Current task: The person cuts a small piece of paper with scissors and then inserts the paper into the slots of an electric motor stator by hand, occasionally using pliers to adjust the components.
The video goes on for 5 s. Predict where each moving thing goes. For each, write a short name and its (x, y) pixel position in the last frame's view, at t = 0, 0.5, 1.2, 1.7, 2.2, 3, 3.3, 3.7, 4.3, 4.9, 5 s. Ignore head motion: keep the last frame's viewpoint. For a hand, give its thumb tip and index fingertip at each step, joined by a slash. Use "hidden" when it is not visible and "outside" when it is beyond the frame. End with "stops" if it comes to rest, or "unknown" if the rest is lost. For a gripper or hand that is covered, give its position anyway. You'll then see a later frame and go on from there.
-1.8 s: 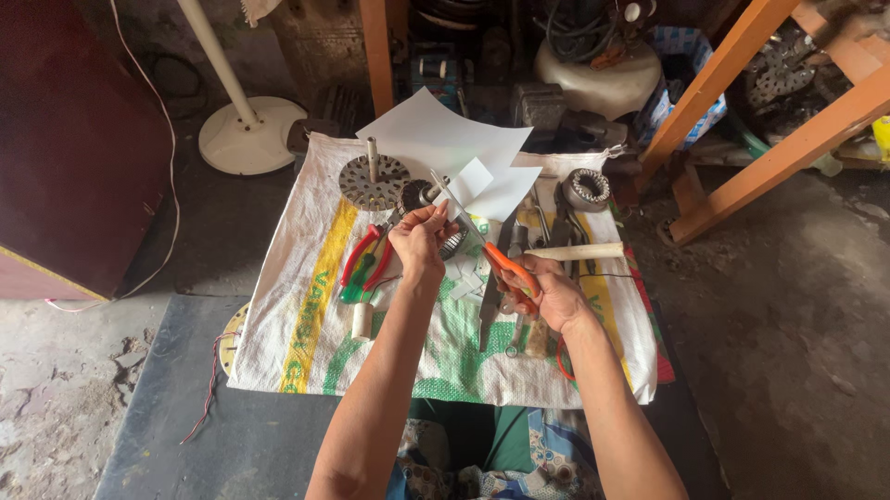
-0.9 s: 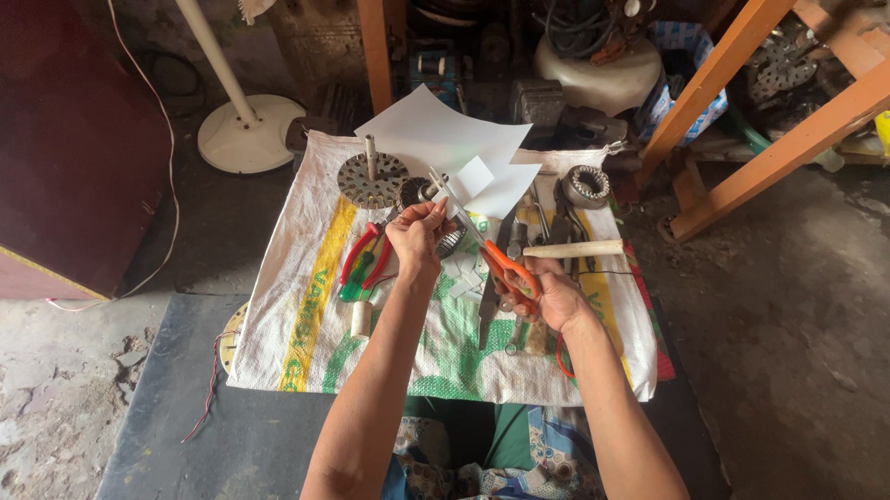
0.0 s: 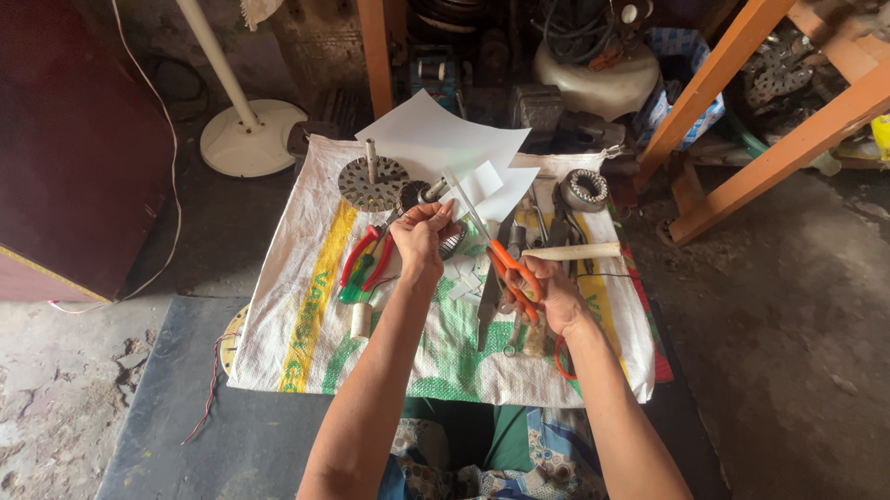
orange-handled scissors: (494, 247) (492, 246) (492, 248) (493, 249) (491, 249) (492, 254) (493, 256) (492, 256) (485, 270) (501, 256) (501, 262)
narrow white paper strip: (451, 199) (453, 202) (454, 202) (454, 203) (453, 203) (452, 205) (453, 205) (457, 208) (453, 233) hidden hidden
left hand: (447, 205)/(447, 208) (452, 209)/(450, 209) (452, 209)/(451, 211) (452, 208)/(450, 211) (452, 208)/(449, 212) (449, 211)/(446, 213) (450, 211)/(449, 212) (456, 214)/(454, 216) (452, 234)/(450, 239) (445, 285)/(442, 270) (440, 286)/(437, 269)
right hand: (509, 273)/(513, 280) (510, 276)/(513, 281) (512, 277)/(515, 283) (512, 276)/(516, 283) (511, 276)/(513, 282) (508, 282)/(508, 286) (506, 287)/(516, 290) (501, 288)/(510, 288) (492, 299)/(498, 301) (506, 281)/(526, 274) (512, 285)/(522, 269)

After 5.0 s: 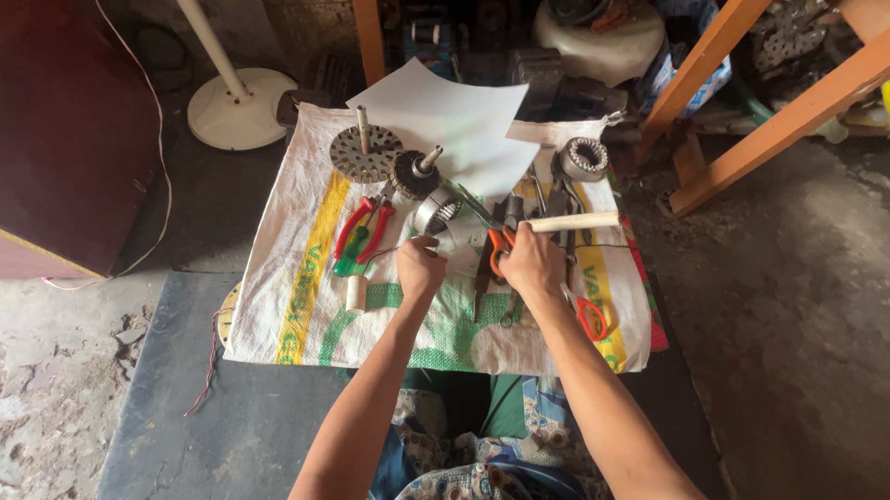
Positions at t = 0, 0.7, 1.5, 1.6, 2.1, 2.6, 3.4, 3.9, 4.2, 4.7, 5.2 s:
small white paper piece: hidden hidden (473, 204) (474, 201) (476, 202) (477, 188) stops
narrow white paper strip: hidden hidden hidden hidden (454, 222) (452, 197) (457, 191) stops
left hand: (438, 256)/(435, 239) (444, 248)/(437, 234) (450, 249)/(445, 232) (454, 236)/(453, 220) (457, 227)/(455, 227) (452, 201)/(451, 205) stops
right hand: (510, 254)/(521, 238) (475, 235)/(471, 221) (485, 209)/(480, 200) (481, 208)/(480, 205) (478, 206)/(494, 186) (478, 191)/(485, 188) (469, 192)/(477, 175) (471, 192)/(479, 176) (470, 194)/(477, 175) (470, 199)/(479, 179) (470, 198)/(477, 182)

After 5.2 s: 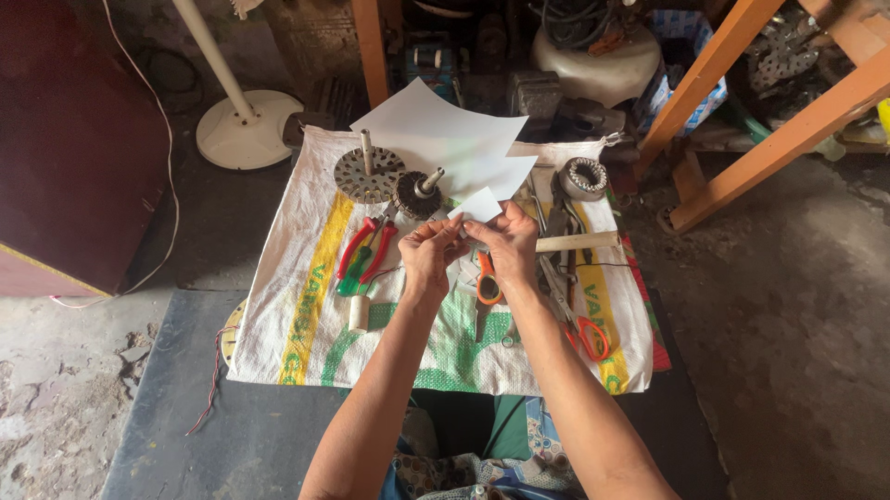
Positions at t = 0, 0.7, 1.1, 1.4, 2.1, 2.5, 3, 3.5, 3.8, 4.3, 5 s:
small white paper piece: (478, 206) (464, 202) (462, 198) (462, 198) (443, 180) (468, 186) (471, 187) (470, 188) (468, 187) (474, 191) hidden
narrow white paper strip: (456, 214) (444, 211) (442, 206) (442, 206) (426, 190) (447, 194) (449, 193) (449, 194) (445, 195) (452, 199) (459, 213)
left hand: (456, 220)/(456, 224) (445, 215)/(444, 219) (443, 210)/(442, 214) (443, 211)/(444, 214) (427, 193)/(427, 197) (446, 197)/(446, 202) (449, 199)/(449, 202) (449, 198)/(450, 203) (444, 198)/(445, 204) (451, 202)/(450, 208) (459, 213)/(457, 218)
right hand: (469, 223)/(476, 206) (477, 238)/(485, 235) (504, 278)/(509, 252) (481, 270)/(496, 256) (512, 287)/(502, 272) (514, 261)/(506, 278) (518, 264)/(516, 284) (509, 274)/(504, 279) (502, 278)/(491, 274) (504, 276)/(496, 276) (499, 284)/(497, 285)

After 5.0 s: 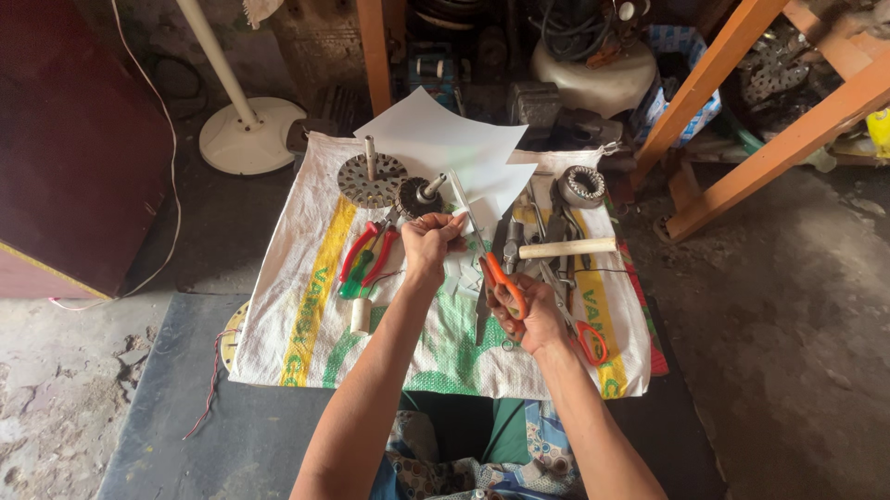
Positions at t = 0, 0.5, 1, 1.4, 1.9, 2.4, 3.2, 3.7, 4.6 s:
orange-handled scissors: (488, 258) (495, 233) (476, 261) stops
small white paper piece: hidden hidden hidden hidden (468, 231) (479, 218) stops
narrow white paper strip: (460, 218) (449, 230) (449, 237) (448, 242) (448, 249) (459, 222) stops
left hand: (461, 218)/(458, 223) (451, 233)/(449, 236) (441, 278)/(437, 266) (436, 284)/(435, 262) (450, 251)/(445, 251) (455, 230)/(456, 227) (462, 232)/(461, 228) stops
right hand: (499, 287)/(497, 288) (504, 261)/(511, 247) (457, 252)/(470, 244) (474, 258)/(469, 243) (473, 235)/(476, 230) (499, 228)/(491, 202) (483, 232)/(489, 201) stops

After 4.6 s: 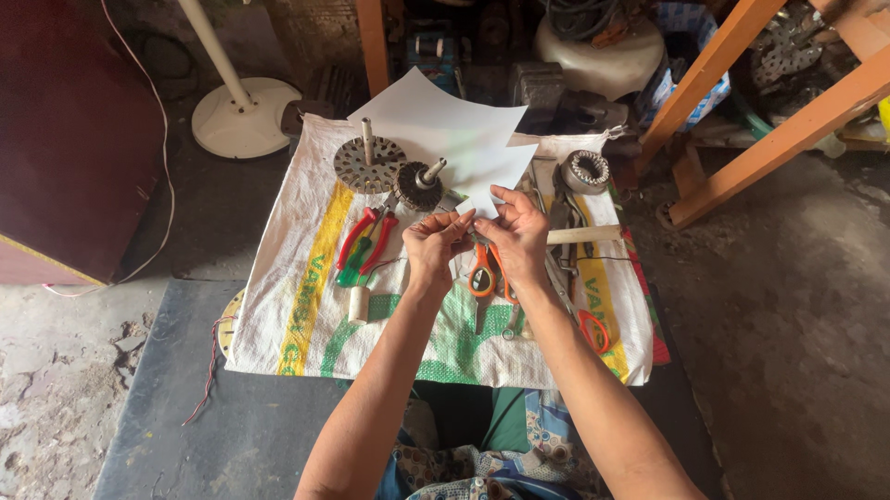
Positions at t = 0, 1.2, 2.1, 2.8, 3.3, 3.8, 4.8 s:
left hand: (465, 217)/(466, 218) (456, 217)/(454, 221) (459, 202)/(456, 204) stops
right hand: (479, 221)/(490, 188) (492, 263)/(502, 251) (503, 281)/(497, 275) (516, 274)/(495, 270) (512, 278)/(500, 279) stops

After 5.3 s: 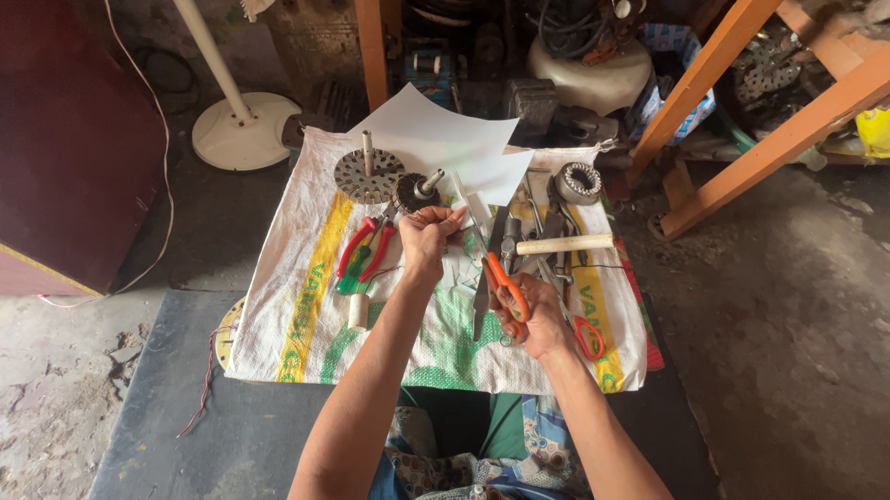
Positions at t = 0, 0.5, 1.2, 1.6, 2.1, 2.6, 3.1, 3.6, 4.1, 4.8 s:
orange-handled scissors: (489, 258) (492, 259) (495, 255) (473, 266) stops
small white paper piece: (477, 210) hidden hidden hidden hidden (476, 230) (476, 236) (474, 235) (474, 231) (458, 231)
narrow white paper strip: (459, 208) (464, 216) hidden hidden hidden hidden (468, 233) (468, 233) (467, 229) (450, 228)
left hand: (461, 213)/(460, 214) (467, 220)/(463, 225) (448, 266)/(441, 253) (445, 273)/(441, 260) (448, 259)/(442, 245) (437, 254)/(433, 253) (466, 241)/(465, 243) (467, 243)/(466, 242) (467, 240)/(468, 236) (452, 233)/(452, 236)
right hand: (503, 290)/(504, 292) (498, 290)/(500, 292) (504, 282)/(514, 262) (493, 228)/(488, 221) (492, 227)/(491, 232) (484, 233)/(488, 228) (481, 244)/(479, 241) (482, 242)/(480, 242) (481, 238)/(479, 238) (457, 299)/(480, 277)

